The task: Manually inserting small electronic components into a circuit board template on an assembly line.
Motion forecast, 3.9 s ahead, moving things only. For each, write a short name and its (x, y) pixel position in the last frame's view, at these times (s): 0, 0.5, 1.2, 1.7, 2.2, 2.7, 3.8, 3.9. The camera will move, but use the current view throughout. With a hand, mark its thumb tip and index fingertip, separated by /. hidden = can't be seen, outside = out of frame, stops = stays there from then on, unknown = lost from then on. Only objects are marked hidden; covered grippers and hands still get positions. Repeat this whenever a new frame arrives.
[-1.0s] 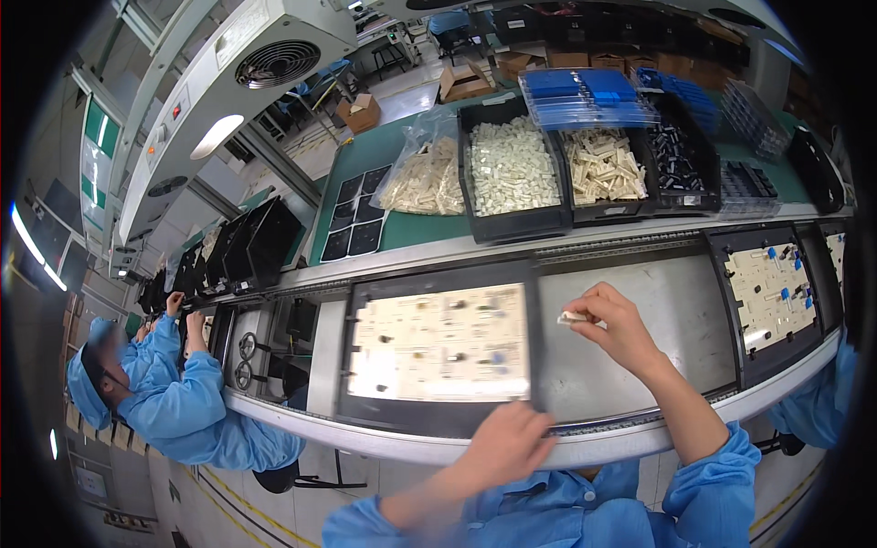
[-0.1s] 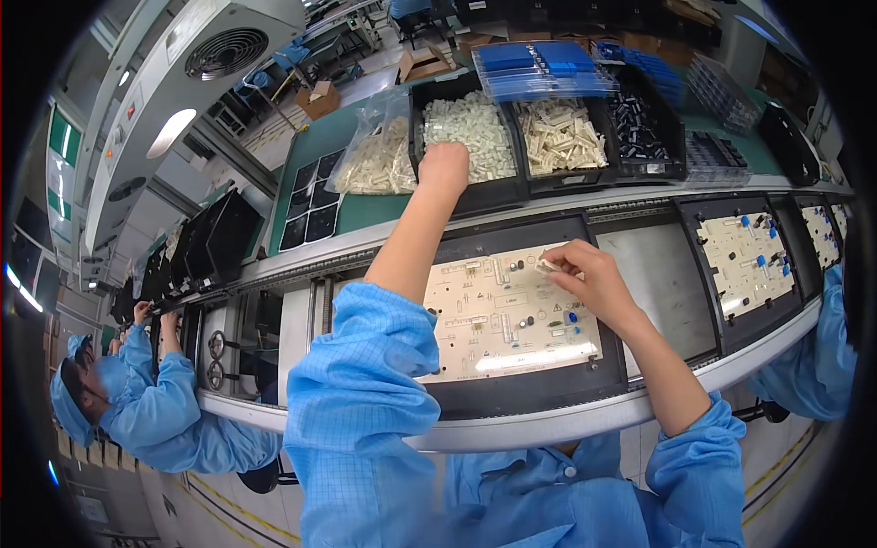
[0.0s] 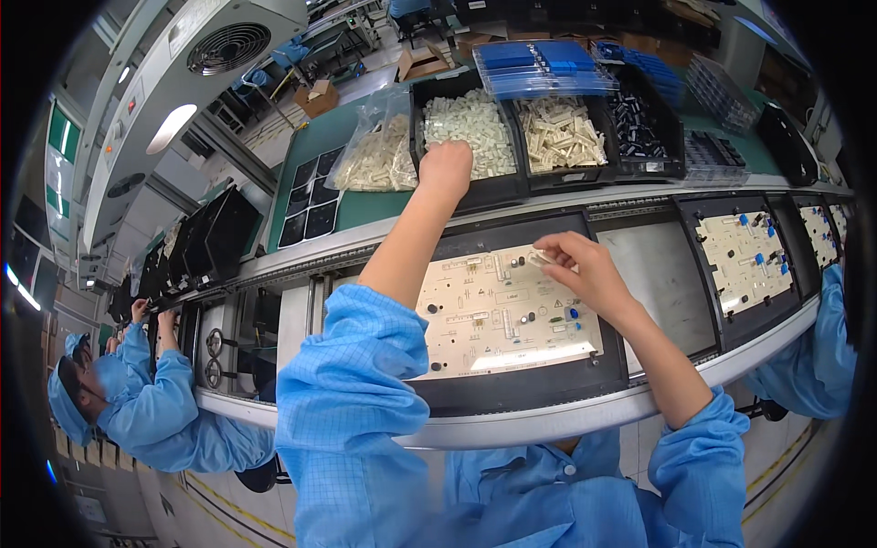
long cream connector: (544, 259) (459, 257) (462, 257) hidden hidden hidden (494, 256) (494, 256)
small white connector: hidden (442, 154) (470, 152) (437, 242) (434, 263) (454, 276) hidden hidden
left hand: (453, 167)/(456, 157) (442, 166)/(440, 149) (472, 158)/(465, 145) (429, 243)/(434, 232) (437, 268)/(435, 260) (455, 284)/(450, 274) (479, 303)/(479, 297) (480, 303)/(480, 296)
right hand: (545, 270)/(540, 251) (468, 255)/(463, 251) (473, 253)/(469, 253) (478, 254)/(471, 251) (482, 253)/(473, 251) (485, 257)/(482, 250) (554, 276)/(549, 263) (554, 276)/(549, 264)

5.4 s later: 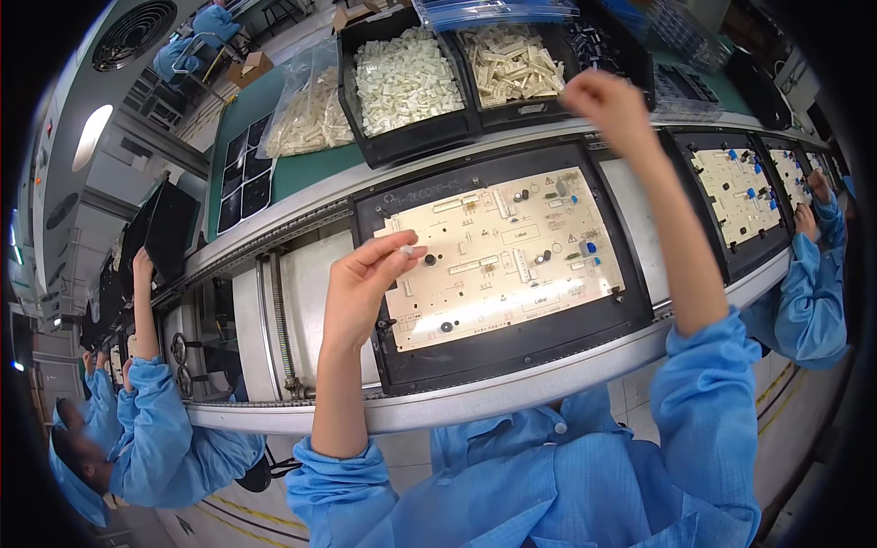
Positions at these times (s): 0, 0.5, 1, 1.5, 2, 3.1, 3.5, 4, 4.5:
small white connector: (408, 251) (474, 304) (470, 315) hidden hidden hidden hidden hidden hidden
black cylindrical capacitor: hidden hidden hidden hidden hidden (587, 148) (589, 146) (575, 160) (615, 169)
left hand: (408, 257)/(409, 235) (461, 315)/(468, 297) (473, 324)/(474, 310) (485, 321)/(498, 307) (479, 337)/(494, 311) (542, 182)/(538, 169) (549, 175)/(545, 168) (527, 171)/(523, 154) (385, 227)/(385, 218)
right hand: (565, 102)/(566, 99) (587, 71)/(587, 57) (586, 76)/(583, 67) (593, 49)/(597, 44) (591, 127)/(588, 112) (587, 162)/(583, 146) (590, 158)/(586, 140) (588, 170)/(576, 159) (624, 178)/(616, 165)

